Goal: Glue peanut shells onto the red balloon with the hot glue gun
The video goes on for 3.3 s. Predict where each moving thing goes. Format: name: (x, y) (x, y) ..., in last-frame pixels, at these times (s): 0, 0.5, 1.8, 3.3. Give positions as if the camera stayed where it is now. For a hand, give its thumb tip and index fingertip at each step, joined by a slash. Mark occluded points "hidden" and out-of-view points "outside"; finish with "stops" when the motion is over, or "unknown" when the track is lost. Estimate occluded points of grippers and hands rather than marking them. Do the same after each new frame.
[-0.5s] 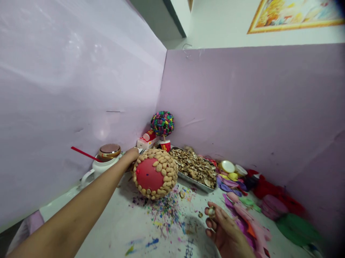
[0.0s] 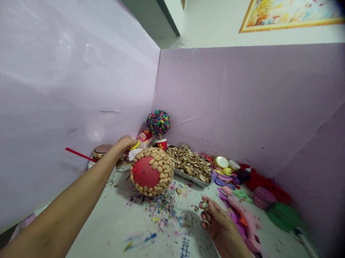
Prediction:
scissors with red and yellow handles: hidden (192, 210) (183, 213) (190, 232)
peanut shell: (205, 205) (215, 205) (202, 226) (211, 226)
right hand: (209, 203)/(205, 199) (223, 206)/(218, 203) (203, 229)/(204, 224) (214, 228)/(218, 225)

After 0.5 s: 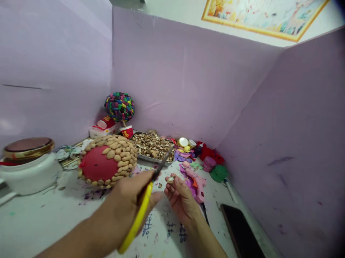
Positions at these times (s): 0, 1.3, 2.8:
scissors with red and yellow handles: (148, 191) (144, 195) (152, 207)
peanut shell: (170, 179) (158, 200) (166, 198)
left hand: (151, 191)/(153, 174) (159, 198)/(155, 187) (142, 212)/(156, 194)
right hand: (175, 178)/(173, 177) (159, 203)/(161, 198) (167, 199)/(172, 195)

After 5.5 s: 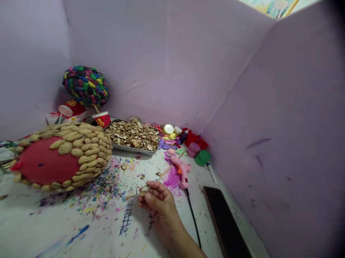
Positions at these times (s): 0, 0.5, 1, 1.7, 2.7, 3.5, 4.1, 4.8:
pink hot glue gun: (181, 168) (181, 168) (181, 168) (181, 168) (179, 162) (157, 165) (161, 180) (160, 183)
peanut shell: (144, 190) (150, 183) (146, 189) (144, 184) (145, 180) (134, 177) (126, 174) (128, 175)
right hand: (145, 194)/(149, 184) (152, 190)/(154, 177) (146, 193)/(147, 180) (170, 174)/(171, 168) (171, 177)/(174, 175) (144, 179)/(145, 174) (160, 191)/(151, 192) (159, 194)/(151, 200)

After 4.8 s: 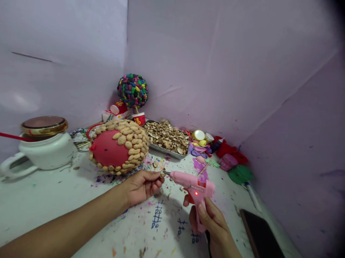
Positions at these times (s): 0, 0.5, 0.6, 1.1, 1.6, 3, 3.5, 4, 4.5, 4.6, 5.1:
right hand: (197, 201)/(186, 205) (197, 201)/(186, 205) (197, 201)/(186, 205) (197, 200)/(186, 205) (196, 200)/(188, 205) (198, 200)/(190, 206) (197, 201)/(189, 207) (196, 201)/(190, 208) stops

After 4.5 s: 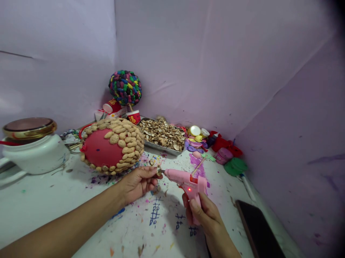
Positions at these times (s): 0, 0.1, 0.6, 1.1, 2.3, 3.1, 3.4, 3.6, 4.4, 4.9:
pink hot glue gun: (190, 186) (190, 186) (192, 184) (192, 184) (192, 187) (191, 188) (192, 187) (192, 186) (191, 189) (203, 180)
right hand: (190, 197)/(186, 206) (191, 197)/(186, 205) (192, 197)/(188, 205) (194, 196)/(190, 205) (193, 200)/(190, 208) (192, 200)/(190, 208) (192, 199)/(191, 210) (193, 200)/(191, 208) (191, 201)/(187, 207) (204, 192)/(195, 196)

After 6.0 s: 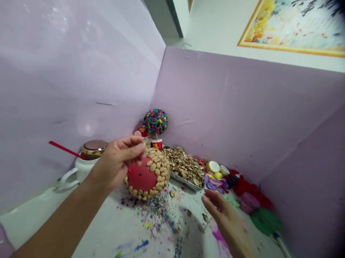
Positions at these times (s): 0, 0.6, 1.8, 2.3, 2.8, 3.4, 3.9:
red balloon covered with peanut shells: (147, 174) (149, 176) (176, 196) stops
peanut shell: (146, 143) (133, 141) hidden hidden hidden hidden hidden
left hand: (147, 148)/(146, 144) (135, 148)/(134, 146) (165, 180)/(168, 182) (170, 190)/(171, 192) (172, 190)/(176, 194) (168, 188)/(169, 192) (170, 186)/(175, 195)
right hand: (203, 196)/(204, 193) (171, 174)/(165, 169) (197, 199)/(193, 189) stops

